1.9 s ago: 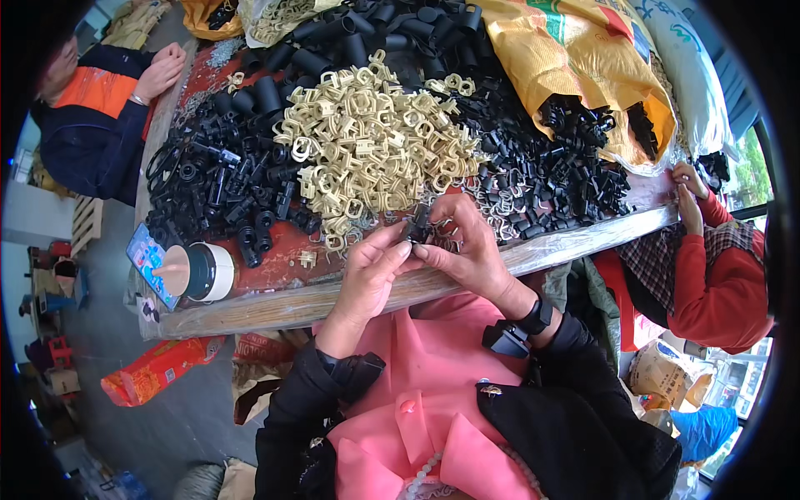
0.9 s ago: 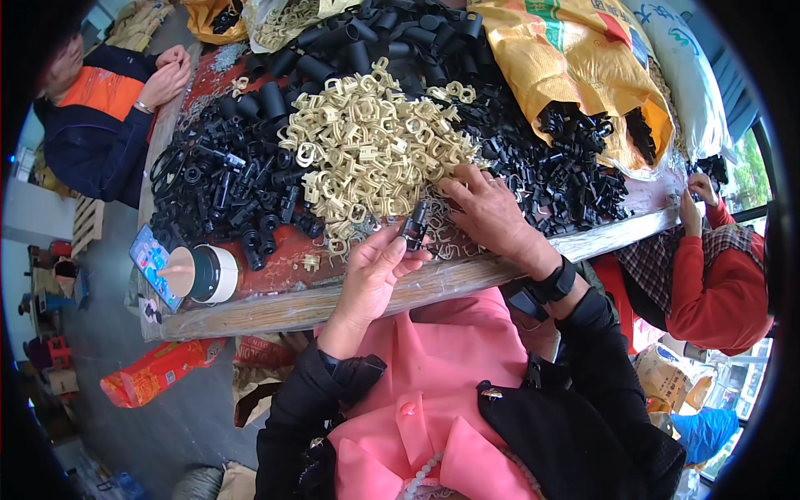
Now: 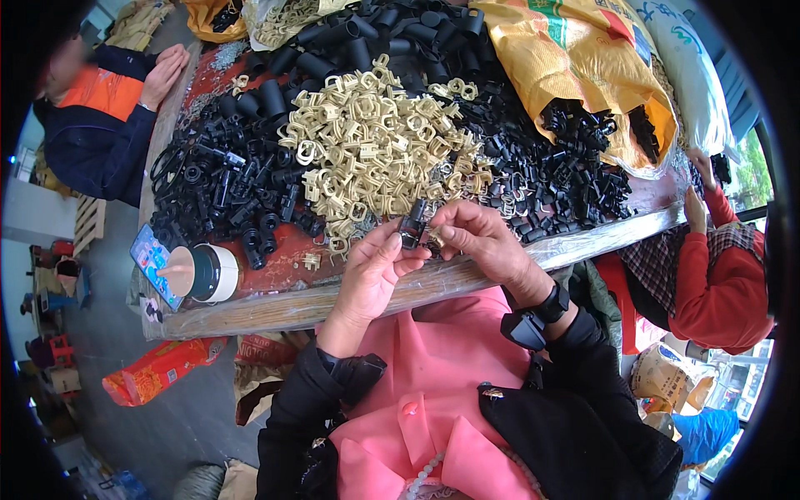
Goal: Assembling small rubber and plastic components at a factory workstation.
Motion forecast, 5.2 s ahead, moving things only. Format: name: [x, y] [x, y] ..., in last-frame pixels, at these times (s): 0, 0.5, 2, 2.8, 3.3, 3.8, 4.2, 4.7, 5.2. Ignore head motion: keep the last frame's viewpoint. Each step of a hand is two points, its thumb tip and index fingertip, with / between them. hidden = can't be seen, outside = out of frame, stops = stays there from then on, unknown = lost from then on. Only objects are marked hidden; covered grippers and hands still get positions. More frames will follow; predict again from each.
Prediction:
beige plastic clip: [434, 235] [438, 232] [432, 251] [423, 248] [423, 246] [399, 241] [404, 240] [412, 243] [417, 241]
left hand: [392, 237]/[408, 219] [400, 242]/[412, 219] [400, 243]/[410, 220] [414, 251]/[418, 222] [413, 249]/[421, 225] [391, 243]/[403, 232] [394, 241]/[409, 230] [407, 246]/[416, 228] [412, 244]/[417, 221]
right hand: [443, 229]/[434, 227] [447, 229]/[435, 222] [442, 256]/[438, 243] [435, 242]/[438, 244] [433, 246]/[437, 243] [459, 235]/[460, 230] [516, 221]/[520, 210] [518, 218]/[523, 214] [480, 219]/[479, 216]

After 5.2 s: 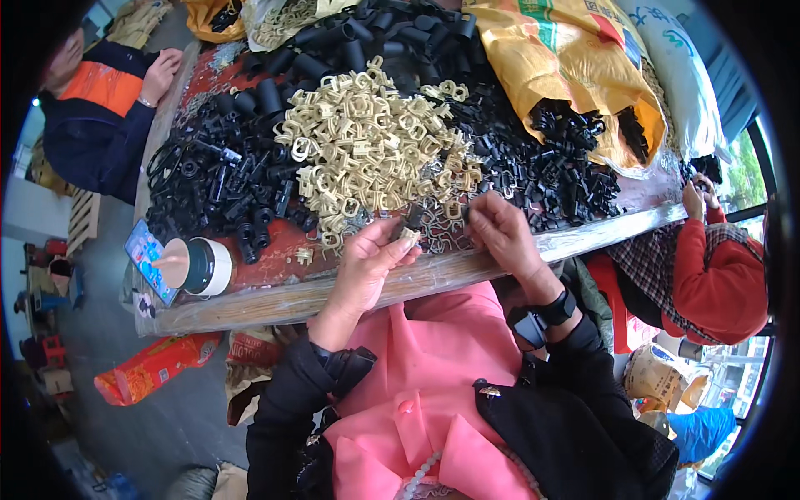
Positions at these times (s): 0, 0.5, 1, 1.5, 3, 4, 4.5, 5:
black plastic valve core: [412, 220] [414, 216] [413, 214] [406, 226] [418, 227] [407, 276] hidden hidden
beige plastic clip: [408, 236] [410, 234] [408, 231] [404, 228] [405, 238] [411, 275] hidden hidden
small black plastic button: [468, 214] [441, 224] [420, 235] [415, 231] hidden hidden hidden hidden
black cylindrical sleeve: hidden hidden hidden hidden [467, 218] [448, 278] [448, 300] [431, 303]
left hand: [402, 238]/[407, 217] [405, 236]/[410, 218] [405, 235]/[410, 215] [405, 235]/[415, 221] [397, 236]/[404, 223] [425, 285]/[417, 260] [427, 285]/[417, 250] [405, 240]/[406, 213]
right hand: [469, 215]/[468, 213] [446, 224]/[443, 219] [425, 238]/[425, 225] [417, 243]/[413, 218] [484, 230]/[463, 208] [439, 308]/[422, 266] [448, 352]/[396, 272] [428, 343]/[401, 292]

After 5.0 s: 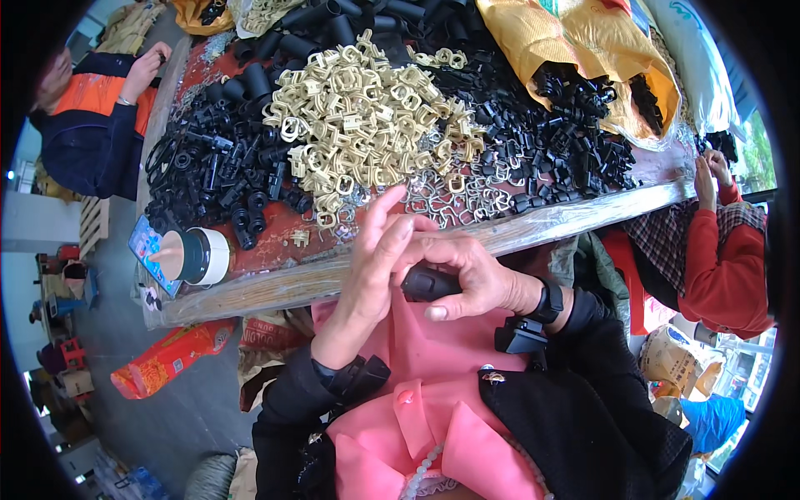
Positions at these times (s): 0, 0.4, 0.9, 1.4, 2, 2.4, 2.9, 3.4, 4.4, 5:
black cylindrical sleeve: [430, 284] [444, 293] hidden hidden hidden hidden hidden hidden hidden hidden
glass tea bottle with cream sleeve: [211, 256] [211, 256] [211, 256] [211, 256] [200, 254] [194, 260] [190, 273] [311, 309] [353, 357] [376, 459]
green and beige bottle lid: [178, 255] [178, 255] [178, 255] [178, 255] [174, 255] [169, 258] [159, 272] [271, 322] [461, 219] [437, 245]
left hand: [398, 217]/[403, 188] [443, 246]/[434, 204] [279, 270]/[284, 242] [196, 311]/[189, 306] [221, 258]/[179, 254] [232, 250]/[173, 250] [243, 257]/[163, 251] [380, 319]/[252, 236] [409, 366]/[269, 254] [414, 437]/[146, 415]
right hand: [427, 328]/[398, 273] [443, 326]/[418, 286] [598, 300]/[598, 292] [590, 277]/[573, 248] [530, 298]/[511, 256] [500, 252]/[487, 224] [477, 235]/[471, 209] [326, 341]/[294, 239] [518, 171]/[440, 184] [477, 199]/[421, 212]

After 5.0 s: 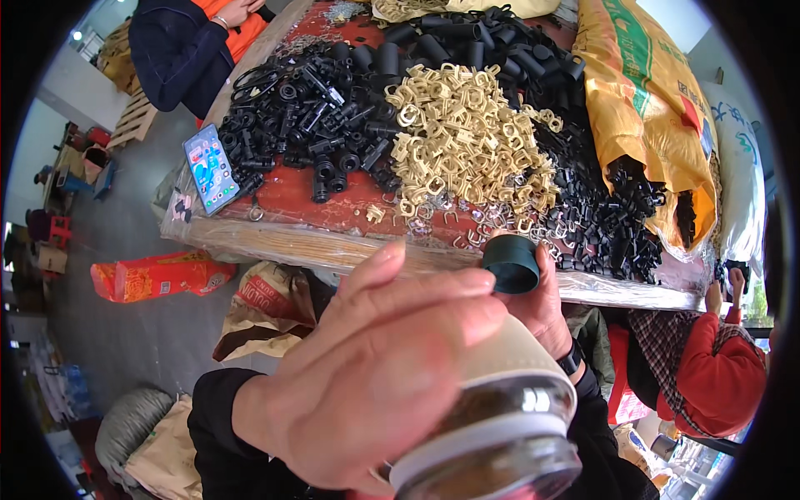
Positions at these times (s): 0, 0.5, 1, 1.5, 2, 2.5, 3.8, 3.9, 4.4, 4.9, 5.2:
glass tea bottle with cream sleeve: [494, 406] [504, 430] [496, 405] [484, 407] [452, 408] [459, 430] [448, 433] [444, 434] [447, 424] [407, 402] [400, 307]
green and beige bottle lid: [510, 264] [505, 270] [504, 269] [501, 271] [504, 268] [496, 269] [497, 282] [496, 281] [495, 280] [502, 278] [516, 250]
left hand: [524, 390]/[427, 251] [549, 416]/[510, 312] [483, 391]/[466, 393] [457, 409]/[430, 419] [481, 368]/[310, 267] [455, 416]/[386, 307] [464, 458]/[438, 404] [441, 465]/[418, 410] [438, 452]/[420, 382] [404, 433]/[362, 301] [414, 364]/[331, 204]
right hand: [548, 241]/[495, 235] [540, 246]/[489, 241] [540, 246]/[487, 241] [538, 244]/[486, 243] [538, 247]/[490, 242] [534, 249]/[485, 246] [534, 259]/[482, 253] unknown

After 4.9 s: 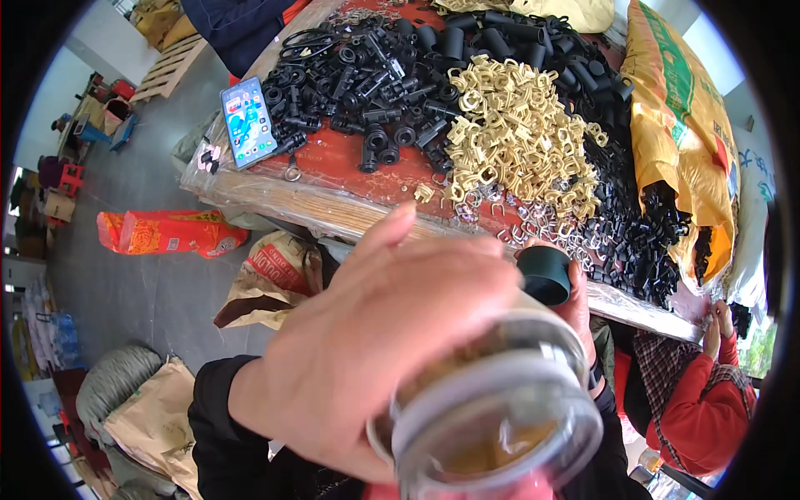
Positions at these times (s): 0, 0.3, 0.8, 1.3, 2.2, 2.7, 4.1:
glass tea bottle with cream sleeve: [490, 394] [456, 292] [424, 264] [377, 228] [315, 161] [314, 155] [307, 168]
green and beige bottle lid: [542, 275] [576, 245] [478, 265] [401, 200] [305, 128] [305, 130] [297, 139]
left hand: [482, 429]/[488, 268] [463, 354]/[415, 162] [463, 321]/[403, 165] [424, 268]/[347, 129] [340, 178]/[281, 110] [338, 172]/[277, 115] [337, 191]/[280, 131]
right hand: [578, 256]/[531, 242] [612, 266]/[556, 203] [443, 342]/[475, 195] [422, 283]/[386, 140] [319, 165]/[294, 93] [321, 157]/[296, 105] [296, 172]/[302, 102]

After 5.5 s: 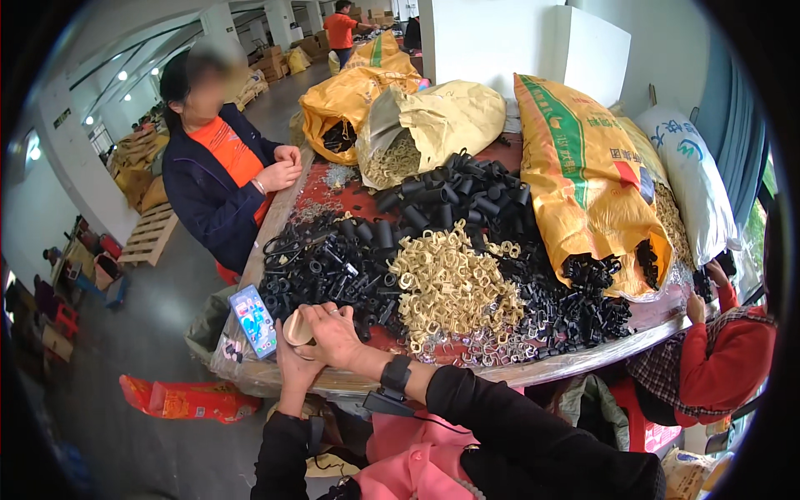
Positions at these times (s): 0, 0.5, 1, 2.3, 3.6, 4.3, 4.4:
left hand: [333, 352]/[278, 320] [331, 355]/[276, 320] [319, 355]/[267, 325] [315, 367]/[267, 337] [374, 442]/[356, 432] [361, 437]/[353, 428] [355, 434]/[348, 424]
right hand: [304, 350]/[304, 307] outside [669, 467]/[653, 461] [622, 305]/[568, 333] [575, 377]/[554, 363] [556, 388]/[543, 372] [554, 384]/[542, 369]

